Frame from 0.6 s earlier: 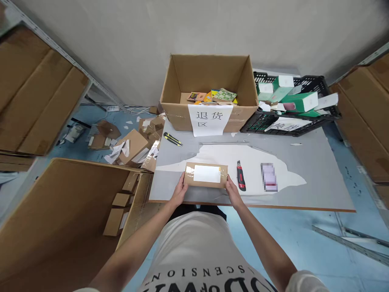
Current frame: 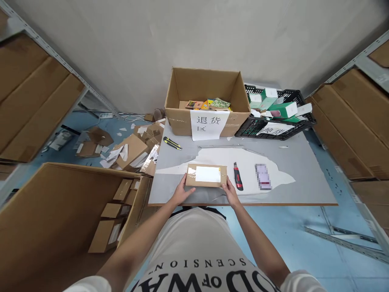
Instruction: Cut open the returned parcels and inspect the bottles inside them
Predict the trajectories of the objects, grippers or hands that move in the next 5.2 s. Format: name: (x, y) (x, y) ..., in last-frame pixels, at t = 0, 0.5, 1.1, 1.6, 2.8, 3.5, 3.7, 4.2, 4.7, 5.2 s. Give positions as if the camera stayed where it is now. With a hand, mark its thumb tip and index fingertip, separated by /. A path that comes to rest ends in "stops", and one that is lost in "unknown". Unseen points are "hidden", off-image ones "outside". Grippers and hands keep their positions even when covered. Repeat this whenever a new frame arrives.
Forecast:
left hand: (194, 188)/(186, 173) (190, 186)/(189, 175) (189, 184)/(187, 173) (191, 181)/(187, 170) (190, 188)/(190, 181) (190, 179)/(189, 173) (190, 180)/(189, 174) (184, 181)/(184, 176) (189, 185)/(189, 178) (190, 181)/(186, 173)
right hand: (223, 184)/(226, 174) (220, 188)/(222, 176) (225, 181)/(222, 177) (221, 176)/(220, 175) (219, 188)/(220, 181) (224, 176)/(224, 180) (224, 176)/(223, 180) (228, 182)/(226, 178) (223, 186)/(221, 180) (225, 174)/(223, 179)

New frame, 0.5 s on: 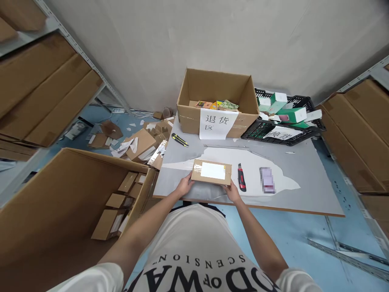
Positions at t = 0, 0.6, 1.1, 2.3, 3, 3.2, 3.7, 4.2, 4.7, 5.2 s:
left hand: (194, 182)/(194, 172) (194, 179)/(192, 169) (196, 177)/(192, 167) (195, 183)/(194, 177) (195, 175)/(194, 169) (195, 175)/(194, 170) (190, 176)/(189, 172) (194, 181)/(194, 174) (195, 176)/(192, 170) (194, 176)/(193, 171)
right hand: (223, 187)/(226, 175) (229, 179)/(226, 176) (225, 175)/(224, 174) (223, 186)/(224, 180) (229, 175)/(227, 179) (228, 175)/(227, 179) (232, 182)/(230, 178) (226, 184)/(225, 179) (230, 173)/(227, 178) (229, 172)/(227, 181)

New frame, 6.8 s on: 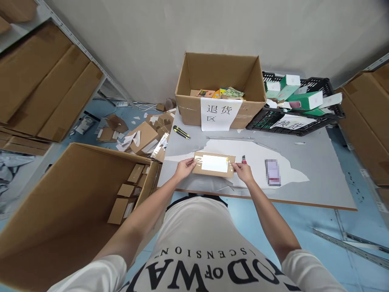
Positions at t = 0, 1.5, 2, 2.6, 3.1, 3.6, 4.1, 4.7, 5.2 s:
red and black utility knife: (244, 163) (245, 166) (249, 161) (205, 157) (202, 156) (204, 154) (216, 154) (209, 156) (215, 156)
left hand: (197, 164)/(195, 158) (200, 171)/(197, 160) (207, 180)/(210, 167) stops
right hand: (232, 163)/(231, 168) (240, 174)/(247, 167) (248, 167)/(250, 161) (218, 163)/(209, 155) (215, 160)/(203, 156) (215, 159)/(203, 156) (227, 159)/(214, 155) (219, 159)/(205, 156) (224, 159)/(212, 157)

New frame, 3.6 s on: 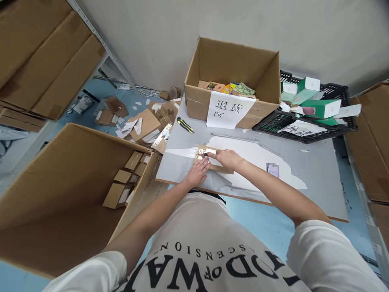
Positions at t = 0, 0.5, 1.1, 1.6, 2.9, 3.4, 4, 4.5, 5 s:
red and black utility knife: (213, 155) (223, 155) (215, 155) (220, 156) (251, 176) (241, 175) stops
left hand: (205, 176)/(211, 164) (206, 176)/(211, 164) (206, 177)/(211, 165) (206, 176)/(211, 164) (207, 175)/(211, 164) (212, 172)/(211, 151) stops
right hand: (219, 159)/(207, 154) (231, 160)/(218, 154) (223, 159)/(209, 154) (228, 159)/(216, 155) (254, 182)/(254, 172) (245, 178)/(245, 170) stops

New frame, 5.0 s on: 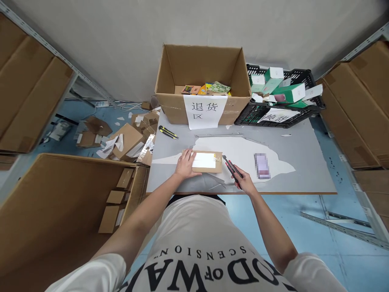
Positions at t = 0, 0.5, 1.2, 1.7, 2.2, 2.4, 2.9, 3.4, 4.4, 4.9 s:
red and black utility knife: (232, 170) (232, 181) (237, 176) (227, 174) (230, 158) (227, 147) (217, 139) (221, 145) (226, 182) (223, 181)
left hand: (201, 175)/(196, 153) (201, 175)/(196, 153) (191, 159)/(188, 148) (185, 153)/(186, 150) (185, 162)/(185, 160) (188, 171)/(187, 168) (199, 180)/(196, 179) (198, 180)/(192, 169) (194, 146)/(194, 138) unknown
right hand: (234, 173)/(234, 165) (234, 183)/(231, 175) (239, 178)/(236, 177) (229, 175)/(227, 173) (232, 158)/(230, 159) (228, 148)/(228, 149) (215, 138)/(216, 140) (221, 146)/(221, 146) (228, 184)/(226, 183) (225, 181)/(224, 181)

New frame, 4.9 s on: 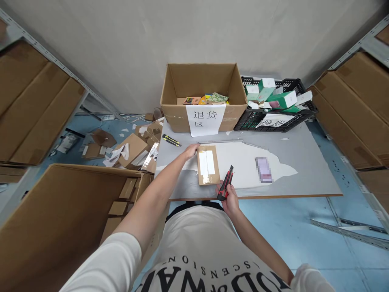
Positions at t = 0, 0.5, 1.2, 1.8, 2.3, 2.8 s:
red and black utility knife: (226, 183) (230, 174) (230, 150) (236, 164) (234, 173) (234, 171)
right hand: (228, 184)/(227, 184) (232, 173)/(231, 174) (229, 149)/(229, 151) (238, 165)/(236, 164) (234, 173)/(232, 171) (235, 171)/(233, 169)

